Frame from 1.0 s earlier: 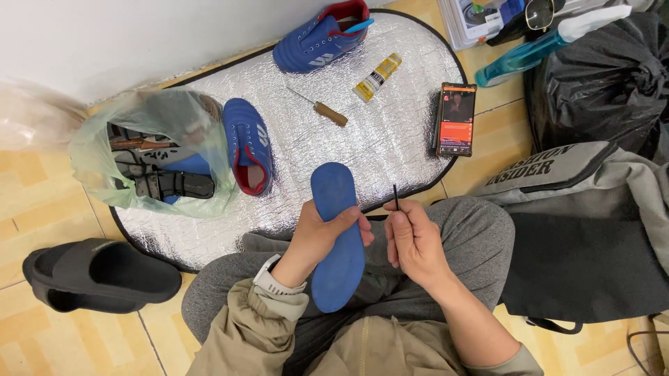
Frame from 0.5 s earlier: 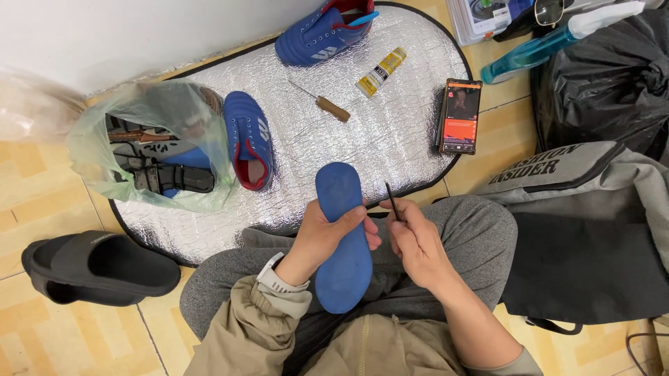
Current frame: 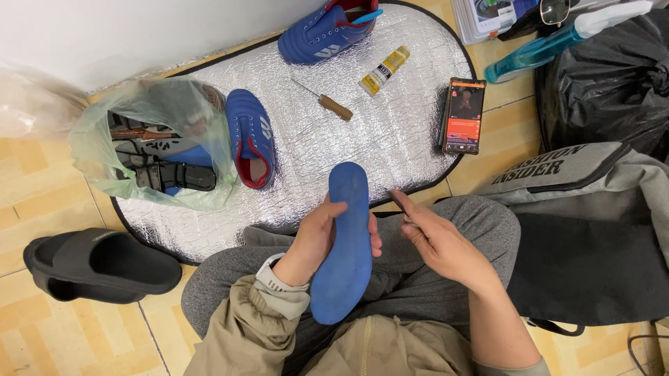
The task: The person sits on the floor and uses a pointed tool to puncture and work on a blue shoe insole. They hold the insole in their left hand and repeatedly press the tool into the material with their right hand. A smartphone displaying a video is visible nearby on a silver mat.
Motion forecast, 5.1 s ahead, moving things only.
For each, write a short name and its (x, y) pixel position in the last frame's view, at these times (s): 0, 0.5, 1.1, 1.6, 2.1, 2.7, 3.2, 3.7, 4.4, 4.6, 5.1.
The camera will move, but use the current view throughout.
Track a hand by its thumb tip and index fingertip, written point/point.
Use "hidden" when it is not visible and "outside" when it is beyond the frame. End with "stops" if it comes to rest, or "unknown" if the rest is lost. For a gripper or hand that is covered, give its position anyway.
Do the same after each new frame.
blue shoe insole: (346, 243) (358, 257) (365, 241) (346, 246) (348, 251) (345, 249) (344, 250) (343, 247) stops
pointed tool with dark shaft and pale wooden handle: (408, 219) (416, 190) (442, 177) (437, 190) (423, 215) (429, 209) (411, 220) (411, 208) stops
left hand: (342, 204)/(366, 210) (365, 215)/(382, 215) (340, 213)/(409, 221) (345, 224)/(391, 209) (349, 230)/(392, 220) (343, 225)/(387, 221) (344, 227)/(382, 219) (342, 225)/(379, 218) (345, 223)/(379, 221) (344, 221)/(379, 219) (339, 219)/(377, 220)
right hand: (405, 224)/(392, 189) (400, 195)/(394, 184) (424, 178)/(423, 174) (439, 195)/(432, 181) (427, 218)/(415, 218) (434, 205)/(425, 200) (418, 222)/(405, 213) (419, 208)/(411, 204) (417, 200)/(409, 210) (417, 200)/(409, 210) (414, 205)/(409, 204)

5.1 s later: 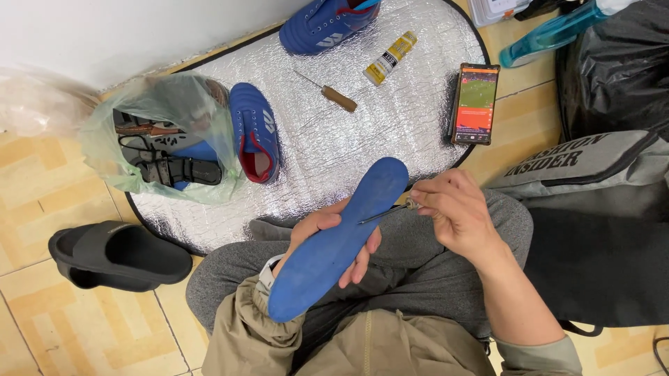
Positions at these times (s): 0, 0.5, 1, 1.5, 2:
right hand: (412, 199)/(408, 199) (410, 197)/(405, 198) (414, 190)/(405, 193) (410, 193)/(403, 196) (426, 190)/(415, 194)

